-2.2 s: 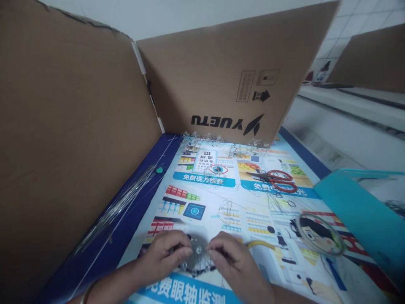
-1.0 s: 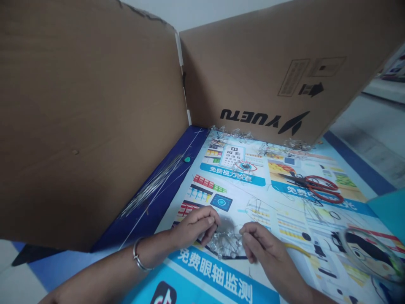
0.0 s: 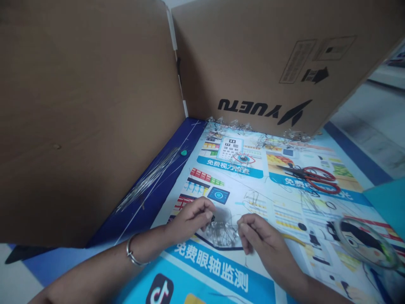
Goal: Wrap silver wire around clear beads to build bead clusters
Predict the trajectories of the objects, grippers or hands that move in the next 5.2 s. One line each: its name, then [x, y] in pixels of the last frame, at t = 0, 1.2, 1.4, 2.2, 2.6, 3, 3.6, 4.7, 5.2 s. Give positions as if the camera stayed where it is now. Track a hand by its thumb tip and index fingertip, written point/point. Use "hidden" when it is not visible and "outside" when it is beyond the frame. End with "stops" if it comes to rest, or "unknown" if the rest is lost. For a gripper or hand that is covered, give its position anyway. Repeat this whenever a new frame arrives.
clear bead and silver wire cluster: [222, 233] [228, 228] [228, 228] [228, 227] [228, 224] [228, 223] [227, 227] [223, 227] [222, 230]
left hand: [212, 214]/[214, 215] [224, 225]/[216, 221] [226, 225]/[216, 223] [219, 224]/[213, 221] [217, 221]/[211, 217] [217, 220]/[212, 218] [220, 223]/[214, 220] [211, 207]/[208, 217] [212, 208]/[211, 216]
right hand: [241, 224]/[241, 233] [247, 214]/[245, 224] [247, 215]/[245, 224] [248, 215]/[245, 225] [248, 213]/[246, 220] [248, 213]/[246, 220] [247, 214]/[245, 222] [242, 216]/[241, 224] [239, 216]/[238, 221]

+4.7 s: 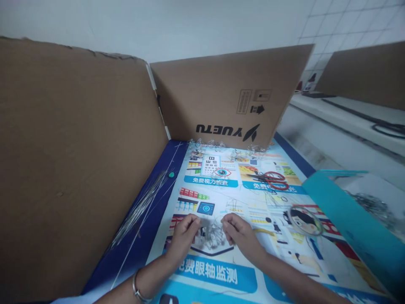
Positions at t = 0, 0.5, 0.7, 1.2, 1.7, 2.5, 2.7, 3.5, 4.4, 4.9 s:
left hand: [200, 219]/[200, 228] [202, 219]/[202, 227] [201, 220]/[202, 226] [205, 218]/[206, 224] [215, 220]/[213, 224] [210, 210]/[208, 217] stops
right hand: [223, 220]/[225, 228] [222, 221]/[222, 226] [223, 221]/[222, 226] [221, 223]/[220, 227] [221, 222]/[220, 225] [230, 209]/[227, 211] [236, 205]/[234, 200] [241, 207]/[239, 208] [235, 201]/[235, 198] [232, 201]/[232, 195]

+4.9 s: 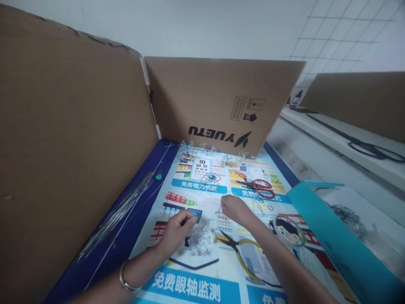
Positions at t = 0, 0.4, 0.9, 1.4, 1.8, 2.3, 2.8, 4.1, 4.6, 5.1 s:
left hand: [194, 217]/[192, 225] [195, 218]/[191, 225] [194, 218]/[191, 225] [195, 218]/[192, 226] [195, 219]/[192, 226] [195, 219]/[191, 226] [195, 220]/[193, 227] [196, 222]/[191, 232] [193, 220]/[189, 231] [193, 221]/[188, 233]
right hand: [220, 208]/[220, 202] [225, 207]/[224, 203] [221, 209]/[221, 204] [221, 208]/[221, 204] [220, 205]/[222, 208] [221, 206]/[224, 211] [221, 206]/[220, 209] [221, 222]/[219, 224] [222, 223]/[221, 225] [220, 226]/[218, 230]

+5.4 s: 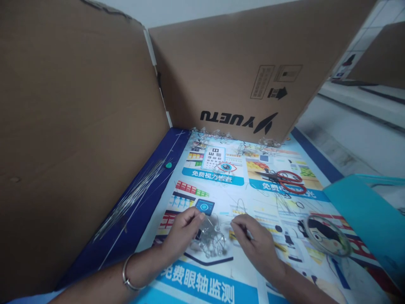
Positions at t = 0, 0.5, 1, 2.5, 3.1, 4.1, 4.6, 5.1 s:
left hand: [204, 214]/[197, 228] [203, 214]/[196, 228] [203, 215]/[199, 227] [203, 214]/[200, 226] [201, 212]/[203, 224] stops

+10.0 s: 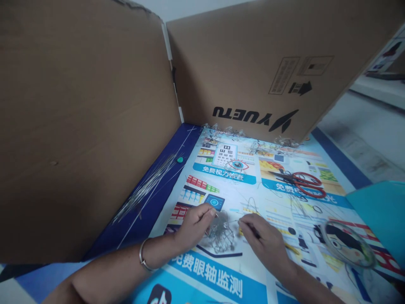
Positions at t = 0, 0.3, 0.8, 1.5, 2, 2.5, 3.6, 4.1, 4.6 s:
left hand: [214, 210]/[212, 225] [214, 210]/[214, 224] [214, 209]/[213, 221] [213, 206]/[214, 218] [213, 206]/[214, 217] [213, 206]/[209, 221] [214, 207]/[214, 219] stops

